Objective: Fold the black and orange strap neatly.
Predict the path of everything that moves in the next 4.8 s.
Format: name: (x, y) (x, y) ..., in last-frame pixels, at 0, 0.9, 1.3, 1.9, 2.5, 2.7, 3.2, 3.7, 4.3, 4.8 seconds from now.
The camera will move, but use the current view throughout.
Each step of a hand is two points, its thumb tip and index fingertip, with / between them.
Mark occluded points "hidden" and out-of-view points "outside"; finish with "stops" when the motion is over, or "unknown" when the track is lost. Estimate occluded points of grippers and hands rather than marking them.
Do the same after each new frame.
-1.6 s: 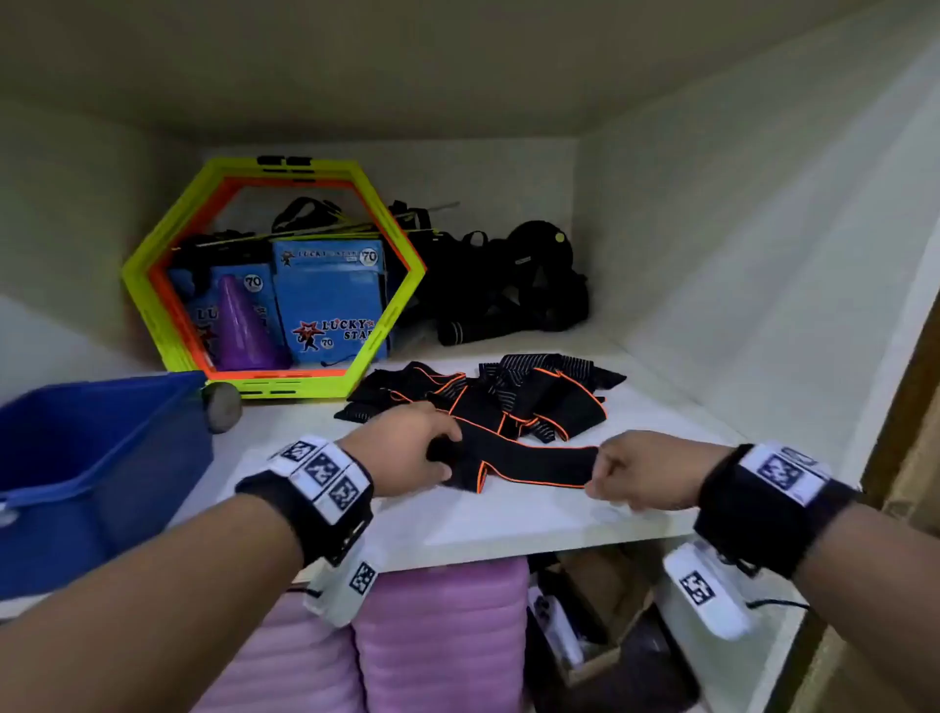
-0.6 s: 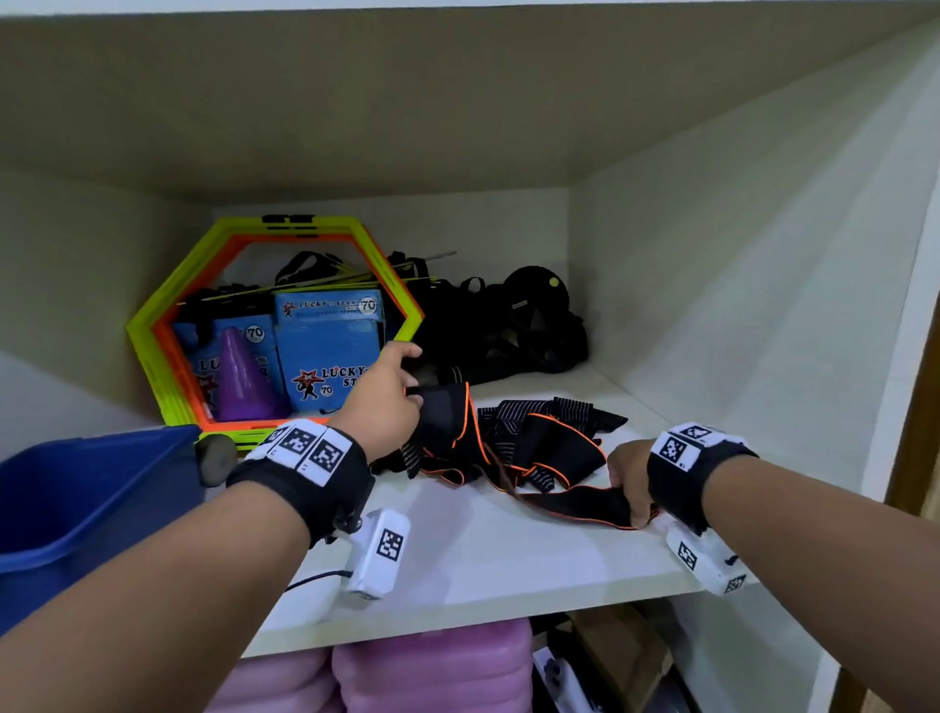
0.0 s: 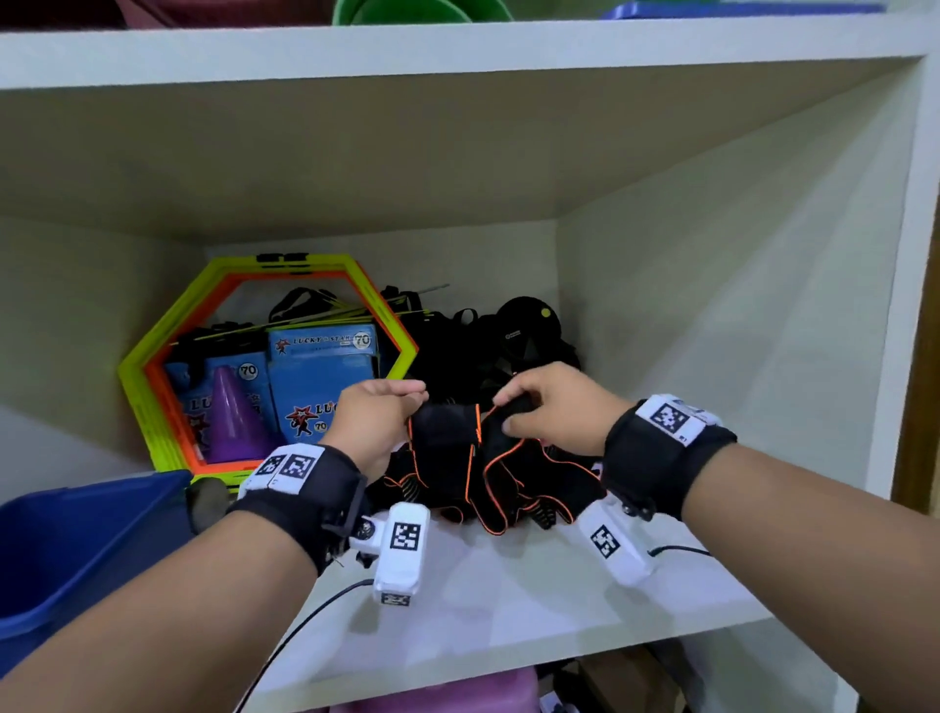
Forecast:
black strap with orange edges: (473, 468) (405, 445) (380, 442) (386, 504) (316, 562) (286, 567) (253, 578) (275, 546) (385, 455) (396, 435)
tangled pile of black and orange straps: (551, 482) (551, 482) (551, 482) (551, 482) (551, 482) (551, 482) (480, 456) (530, 444) (511, 458) (511, 458)
left hand: (418, 401)/(425, 391) (376, 349)/(389, 359) (372, 389)/(380, 353) (329, 385)/(330, 387) (300, 421)/(316, 399) (250, 433)/(261, 409) (221, 449)/(233, 427) (239, 428)/(248, 406) (354, 342)/(361, 321) (360, 309)/(374, 282)
right hand: (510, 427)/(497, 407) (422, 416)/(407, 395) (403, 443)/(386, 414) (370, 438)/(385, 420) (318, 430)/(325, 414) (376, 469)/(381, 485) (347, 507)/(361, 487) (409, 499)/(389, 485) (412, 350)/(423, 349) (421, 311)/(425, 295)

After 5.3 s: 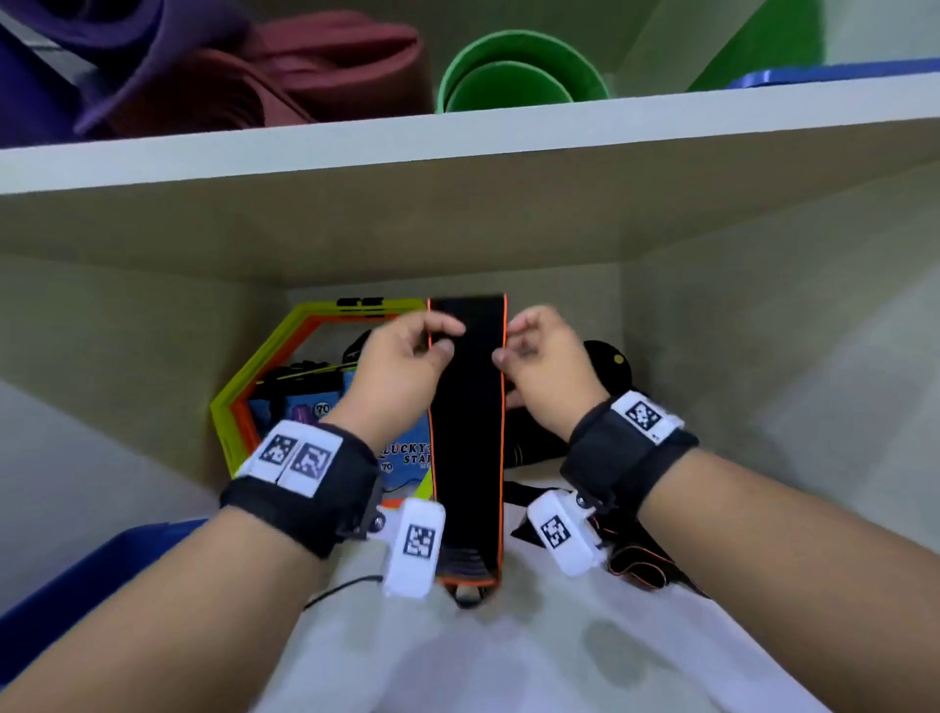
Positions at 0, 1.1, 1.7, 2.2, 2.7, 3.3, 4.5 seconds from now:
black strap with orange edges: (468, 445) (478, 646) (490, 642) (494, 648) (492, 645) (494, 644) (496, 636)
left hand: (447, 347)/(465, 337) (462, 654)/(451, 639) (447, 531)/(431, 546) (456, 512)/(448, 535) (464, 524)/(470, 516) (462, 536)/(464, 536) (454, 608)/(453, 625)
right hand: (498, 361)/(506, 339) (563, 668)/(544, 632) (528, 547)/(527, 550) (494, 544)/(498, 551) (514, 541)/(502, 541) (524, 545)/(504, 536) (538, 617)/(534, 618)

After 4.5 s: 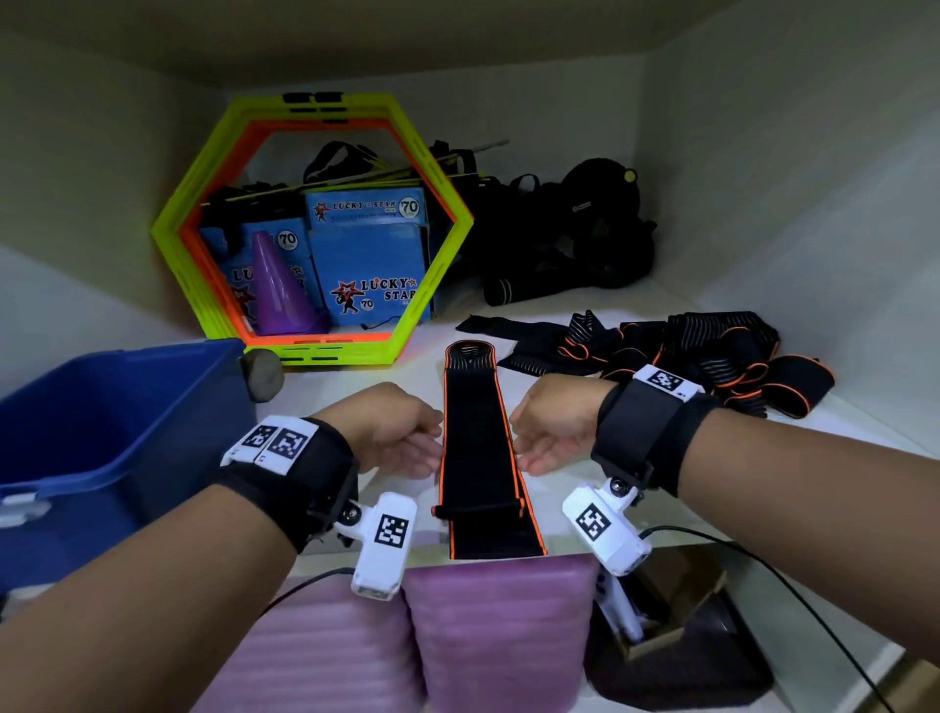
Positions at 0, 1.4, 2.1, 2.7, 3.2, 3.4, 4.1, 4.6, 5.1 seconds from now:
black strap with orange edges: (480, 448) (476, 453) (480, 442) (481, 437) (478, 424) (479, 424) (483, 429) (495, 429) (485, 444)
left hand: (437, 424)/(437, 439) (444, 565)/(459, 530) (453, 483)/(414, 535) (432, 510)/(463, 498) (454, 496)/(440, 458) (458, 470)/(436, 462) (472, 470)/(466, 448) (474, 493)/(475, 443) (478, 464)/(437, 502)
right hand: (522, 431)/(519, 434) (527, 558)/(511, 508) (515, 492)/(554, 532) (518, 497)/(498, 492) (511, 488)/(499, 461) (515, 470)/(516, 451) (518, 473)/(506, 449) (513, 496)/(517, 456) (535, 463)/(571, 496)

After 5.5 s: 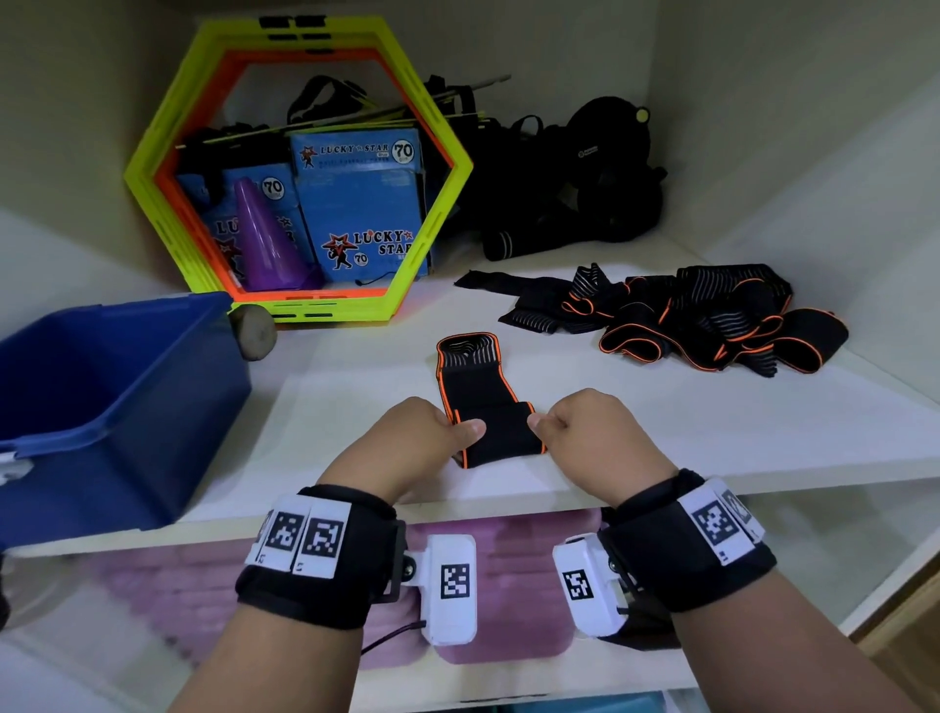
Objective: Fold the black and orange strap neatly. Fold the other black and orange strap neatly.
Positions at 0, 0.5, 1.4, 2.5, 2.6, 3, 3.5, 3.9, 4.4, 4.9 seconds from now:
black strap with orange edges: (485, 406) (485, 406) (479, 422) (485, 417) (486, 415) (443, 423) (273, 455) (311, 428) stops
tangled pile of black and orange straps: (698, 316) (698, 316) (698, 316) (698, 316) (698, 316) (698, 316) (698, 316) (698, 316) (703, 299) (706, 299)
left hand: (479, 418)/(444, 456) (481, 427)/(446, 409) (496, 504)/(467, 417) (451, 410)/(438, 391) (455, 417)/(470, 395) (438, 462)/(449, 418) (295, 520)/(269, 447) (432, 371)/(423, 342) (609, 287)/(596, 286) (591, 280)/(580, 269)
right hand: (533, 412)/(574, 444) (529, 417)/(532, 409) (517, 463)/(508, 435) (506, 424)/(515, 388) (514, 437)/(499, 391) (480, 458)/(453, 414) (309, 473)/(308, 428) (501, 380)/(502, 364) (773, 319)/(757, 299) (742, 304)/(751, 305)

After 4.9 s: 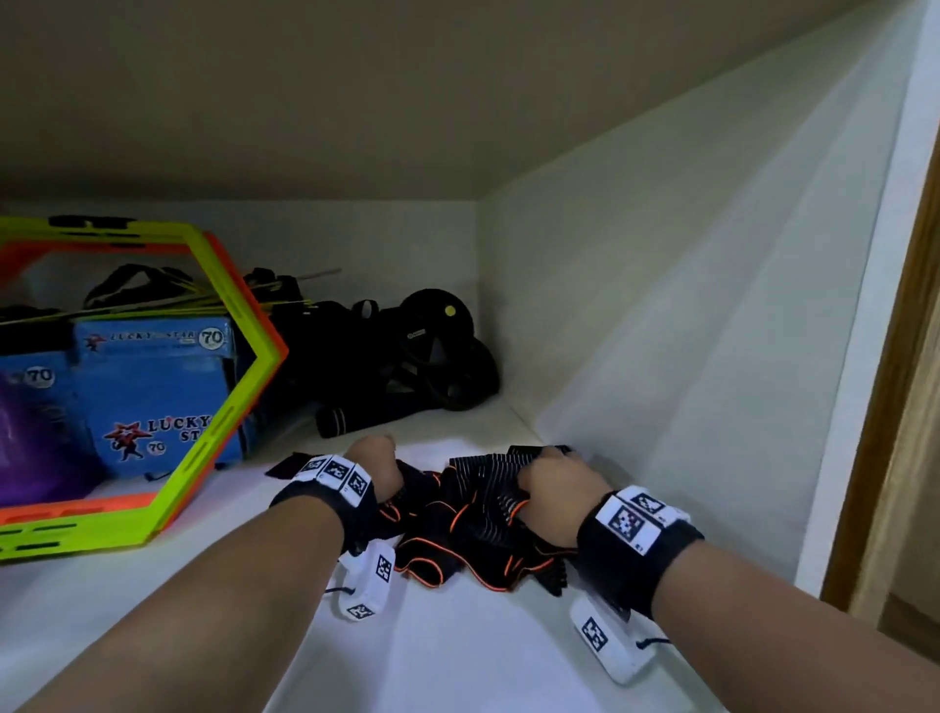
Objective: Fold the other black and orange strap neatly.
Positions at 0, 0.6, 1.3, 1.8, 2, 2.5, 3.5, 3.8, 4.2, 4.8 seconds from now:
black strap with orange edges: hidden (381, 402) (290, 404) (239, 525) (239, 539) (231, 571) (148, 614) (165, 614) (172, 631) (179, 554)
tangled pile of black and orange straps: (470, 517) (488, 528) stops
left hand: (396, 474)/(388, 459) (320, 305)/(317, 307) (191, 253)/(197, 224) (175, 315)/(200, 280) (163, 327)/(190, 293) (134, 390)/(162, 380) (69, 383)/(110, 381) (119, 398)/(119, 371) (165, 517)/(186, 464) (148, 433)/(149, 352)
right hand: (519, 511)/(533, 508) (473, 315)/(491, 320) (280, 283)/(271, 289) (196, 355)/(228, 355) (187, 379)/(228, 374) (150, 386)/(219, 355) (119, 423)/(164, 354) (206, 412)/(222, 359) (237, 408)/(228, 372) (215, 535)/(240, 514)

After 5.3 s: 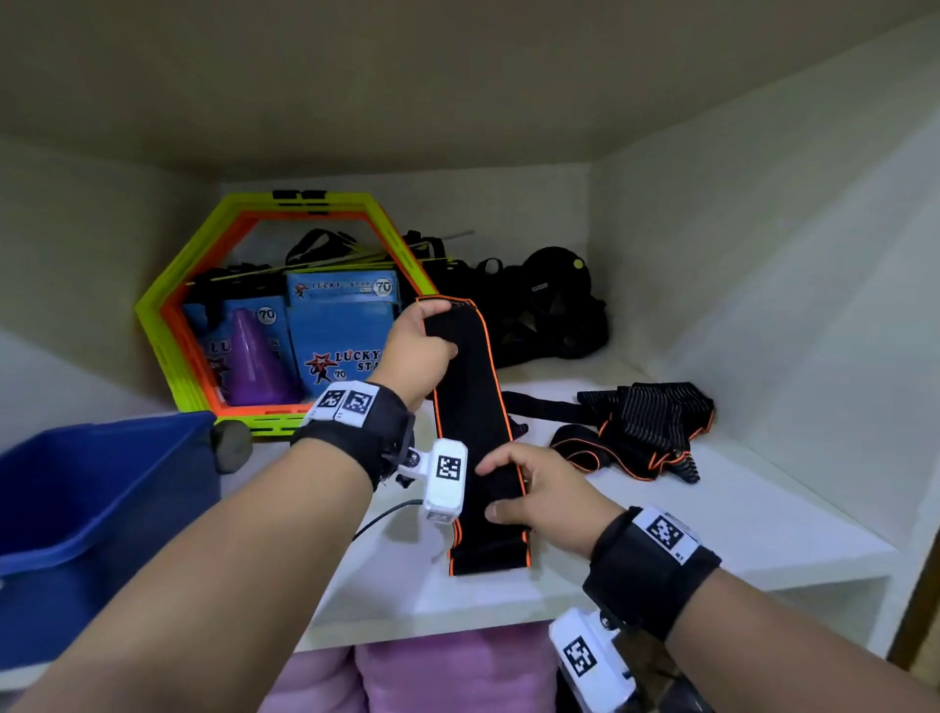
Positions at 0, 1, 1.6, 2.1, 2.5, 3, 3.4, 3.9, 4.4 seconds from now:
black strap with orange edges: (476, 429) (482, 506) (473, 505) (470, 507) (471, 510) (464, 513) (460, 514) (453, 505) (449, 509)
left hand: (453, 351)/(452, 305) (437, 456)/(440, 469) (411, 566)/(434, 539) (449, 582)/(453, 594) (449, 557)/(432, 607) (455, 571)/(456, 558) (469, 608)/(447, 568) (440, 590)/(441, 559) (435, 543)/(423, 593)
right hand: (486, 515)/(478, 477) (522, 497)/(536, 524) (547, 532)/(526, 530) (518, 577)/(532, 594) (518, 550)/(555, 588) (512, 548)/(510, 540) (484, 604)/(498, 571) (486, 575)/(493, 578) (488, 536)/(528, 573)

